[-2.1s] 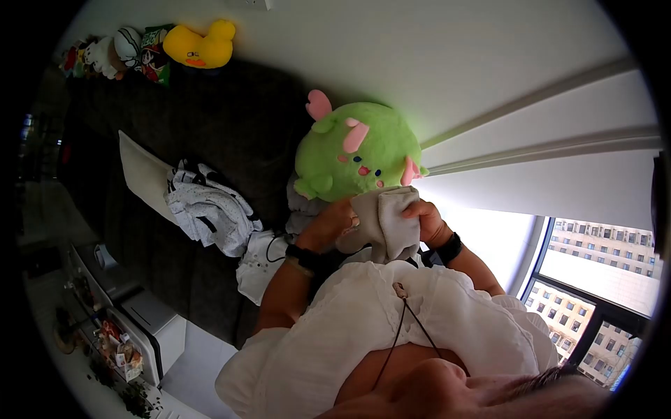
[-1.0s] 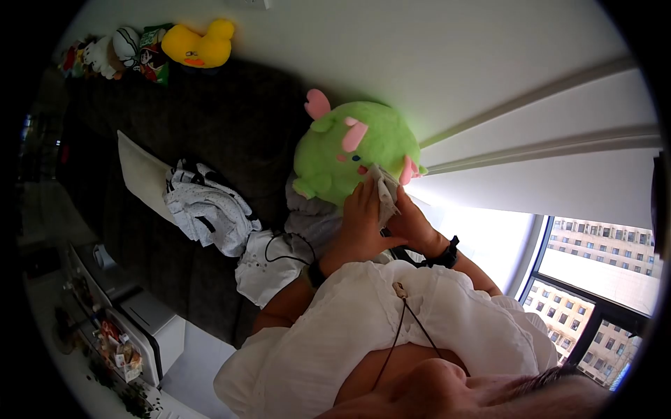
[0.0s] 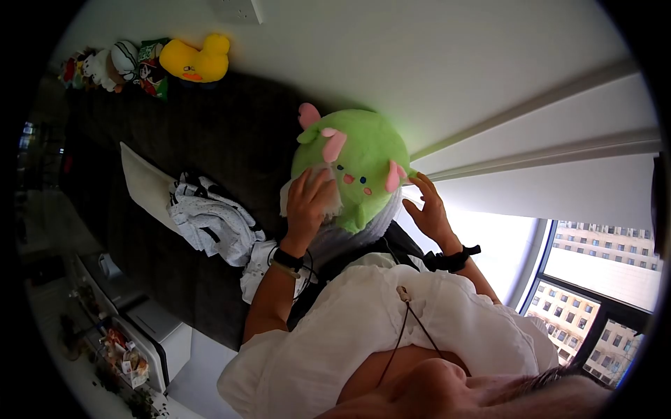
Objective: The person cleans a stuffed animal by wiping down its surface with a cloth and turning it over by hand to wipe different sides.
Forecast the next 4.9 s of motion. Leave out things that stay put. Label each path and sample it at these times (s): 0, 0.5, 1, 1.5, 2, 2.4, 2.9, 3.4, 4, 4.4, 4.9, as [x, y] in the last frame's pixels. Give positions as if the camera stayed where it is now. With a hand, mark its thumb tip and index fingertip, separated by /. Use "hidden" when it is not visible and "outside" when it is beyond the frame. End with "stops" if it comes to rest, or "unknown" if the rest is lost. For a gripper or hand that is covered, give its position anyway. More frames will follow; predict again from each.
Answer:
green plush toy: [351, 166] [349, 168] [353, 171] [356, 174] [361, 173] [359, 171] [361, 169] [359, 171] [362, 170] stops
light grey cloth: [311, 195] [321, 155] [353, 191] [355, 153] [369, 155] [336, 181] [357, 238] [350, 225] [371, 246] [432, 216] [462, 181]
left hand: [320, 198]/[330, 182] [314, 165]/[320, 144] [352, 202]/[372, 181] [376, 162]/[385, 138] [368, 171]/[388, 146] [323, 188]/[335, 161] [351, 239]/[365, 228] [368, 237]/[378, 226] [371, 249]/[379, 240] [430, 240]/[435, 200] [371, 161]/[351, 120]
right hand: [406, 204]/[412, 178] [401, 201]/[411, 170] [399, 207]/[407, 173] [395, 211]/[403, 183] [395, 215]/[404, 180] [395, 214]/[404, 180] [397, 213]/[403, 181] [398, 213]/[402, 184] [407, 210]/[404, 185] [417, 233]/[430, 195] [458, 183]/[465, 163]

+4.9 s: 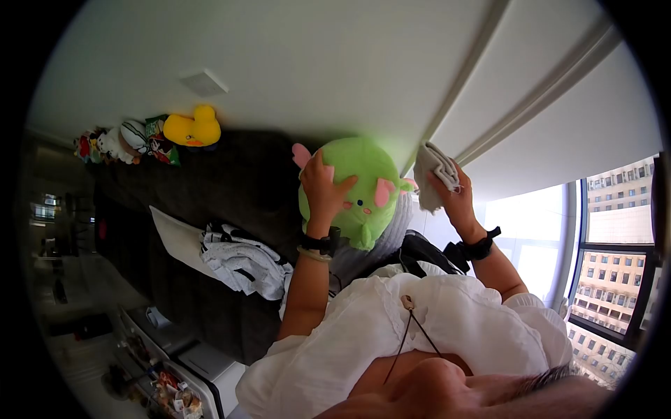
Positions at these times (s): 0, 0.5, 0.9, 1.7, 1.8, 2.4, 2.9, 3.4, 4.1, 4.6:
green plush toy: [352, 189] [347, 207] [345, 205] [349, 203] [347, 202] [350, 194] [346, 187] [345, 186] [341, 186] [329, 193]
light grey cloth: [434, 173] [341, 189] [399, 176] [406, 187] [388, 194] [398, 190] [411, 201] [399, 230] [397, 231] [315, 221]
left hand: [352, 179]/[324, 149] [346, 218]/[327, 197] [330, 225]/[303, 202] [330, 216]/[306, 193] [330, 215]/[307, 192] [330, 190]/[307, 170] [322, 177]/[300, 162] [323, 176]/[300, 160] [338, 193]/[313, 175] [330, 224]/[307, 206]
right hand: [430, 177]/[433, 155] [356, 200]/[331, 184] [398, 188]/[389, 162] [412, 197]/[401, 173] [397, 211]/[384, 191] [404, 210]/[392, 187] [410, 210]/[407, 190] [402, 235]/[395, 226] [394, 233]/[389, 223] [380, 210]/[380, 181]

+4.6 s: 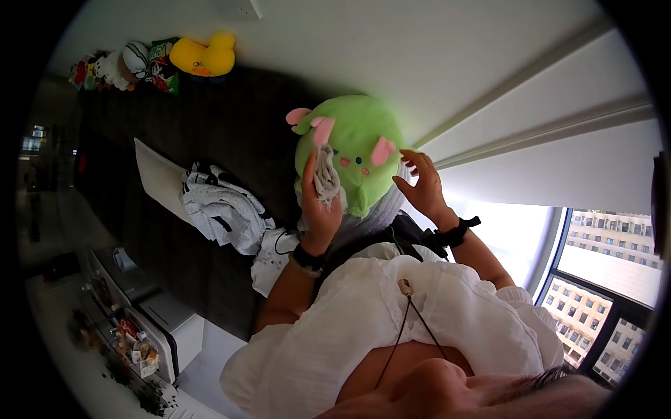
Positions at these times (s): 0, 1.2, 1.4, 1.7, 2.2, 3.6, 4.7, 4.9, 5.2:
green plush toy: [350, 150] [352, 164] [356, 165] [355, 166] [359, 166] stops
light grey cloth: [327, 177] [314, 190] [313, 170] [339, 154] [337, 157] [346, 138] [348, 154] [301, 161] [312, 146]
left hand: [341, 184]/[323, 159] [320, 189]/[316, 172] [312, 183]/[309, 160] [336, 156]/[340, 140] [357, 160]/[366, 147] [348, 128]/[348, 111] [343, 150]/[353, 135] [310, 150]/[317, 142] [317, 158]/[316, 136]
right hand: [394, 182]/[399, 152] [413, 166]/[412, 159] [413, 167]/[414, 158] [417, 170]/[416, 163] [417, 171]/[418, 165] [417, 172]/[418, 165] [412, 170]/[413, 162] stops

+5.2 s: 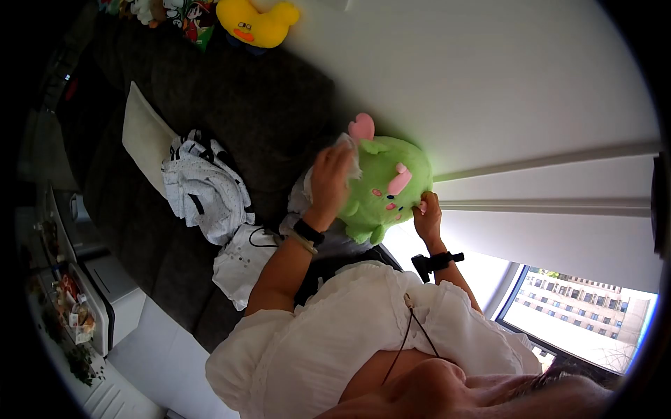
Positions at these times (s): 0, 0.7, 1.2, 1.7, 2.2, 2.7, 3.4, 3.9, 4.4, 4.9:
light grey cloth: [344, 157] [358, 174] [318, 175] [370, 189] [354, 200] [295, 205] [300, 228] [361, 208] [339, 213] [376, 145]
left hand: [343, 170]/[352, 149] [349, 182]/[358, 159] [316, 179]/[319, 163] [372, 193]/[382, 173] [354, 208]/[359, 187] [296, 219]/[292, 201] [295, 234]/[303, 220] [352, 212]/[368, 200] [332, 218]/[341, 205] [393, 148]/[409, 137]

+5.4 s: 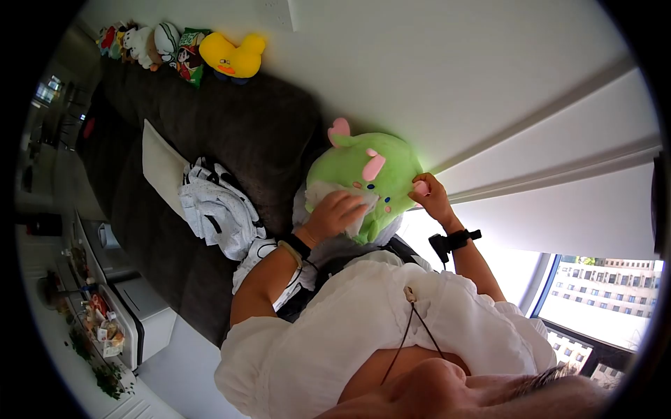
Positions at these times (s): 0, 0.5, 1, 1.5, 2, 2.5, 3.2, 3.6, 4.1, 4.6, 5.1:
green plush toy: [365, 184] [372, 183] [367, 180] [381, 177] [381, 178] [376, 180] [370, 176] [368, 176] [372, 177] stops
light grey cloth: [338, 204] [370, 135] [331, 129] [382, 203] [410, 184] [429, 201] [347, 216] [348, 192] [350, 216] [361, 235] [381, 243]
left hand: [354, 214]/[366, 207] [375, 137]/[389, 129] [328, 130]/[340, 117] [391, 222]/[392, 204] [396, 171]/[401, 155] [393, 170]/[395, 156] [389, 158]/[389, 156] [393, 141]/[391, 154] [394, 146]/[393, 155] [393, 150]/[393, 154] [389, 166]/[392, 153]
right hand: [410, 194]/[415, 182] [413, 190]/[417, 182] [411, 205]/[412, 207] [385, 229]/[391, 190] [414, 200]/[414, 179] [433, 205]/[435, 192] [347, 226]/[341, 214] [359, 203]/[350, 186] [367, 226]/[351, 213] [380, 241]/[367, 234] [387, 248]/[387, 234]

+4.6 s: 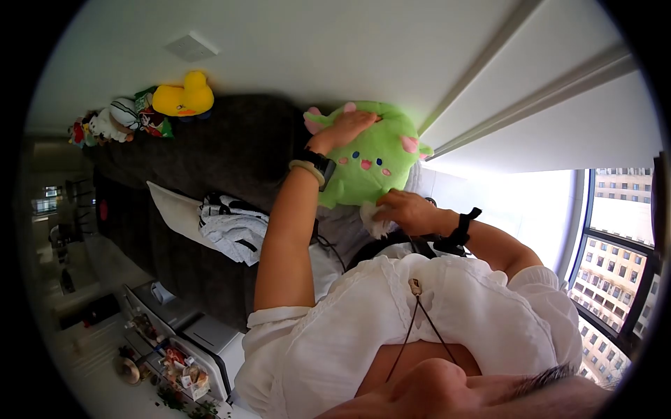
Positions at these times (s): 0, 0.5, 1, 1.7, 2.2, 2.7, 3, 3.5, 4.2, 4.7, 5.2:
green plush toy: [366, 153] [369, 155] [373, 154] [373, 154] [372, 155] [369, 155] [365, 154] [364, 153] [366, 151] [368, 156] [371, 173]
light grey cloth: [374, 218] [404, 212] [405, 188] [397, 217] [380, 197] [382, 231] [346, 205] [344, 225] [339, 200] [405, 202] [455, 186]
left hand: [374, 118]/[379, 120] [378, 136]/[378, 119] [377, 134]/[378, 118] [377, 132]/[379, 117] [379, 132]/[378, 118] [380, 133]/[381, 117] [383, 133]/[381, 119] [383, 133]/[380, 119] [380, 130]/[381, 120] [381, 134]/[381, 118] [373, 197]/[368, 171]
right hand: [397, 217]/[380, 215] [412, 215]/[408, 201] [402, 188]/[404, 173] [400, 225]/[393, 214] [390, 210]/[383, 198] [395, 239]/[383, 229] [356, 209]/[351, 196] [359, 229]/[355, 222] [347, 200]/[338, 190] [416, 209]/[408, 197] [460, 187]/[459, 168]

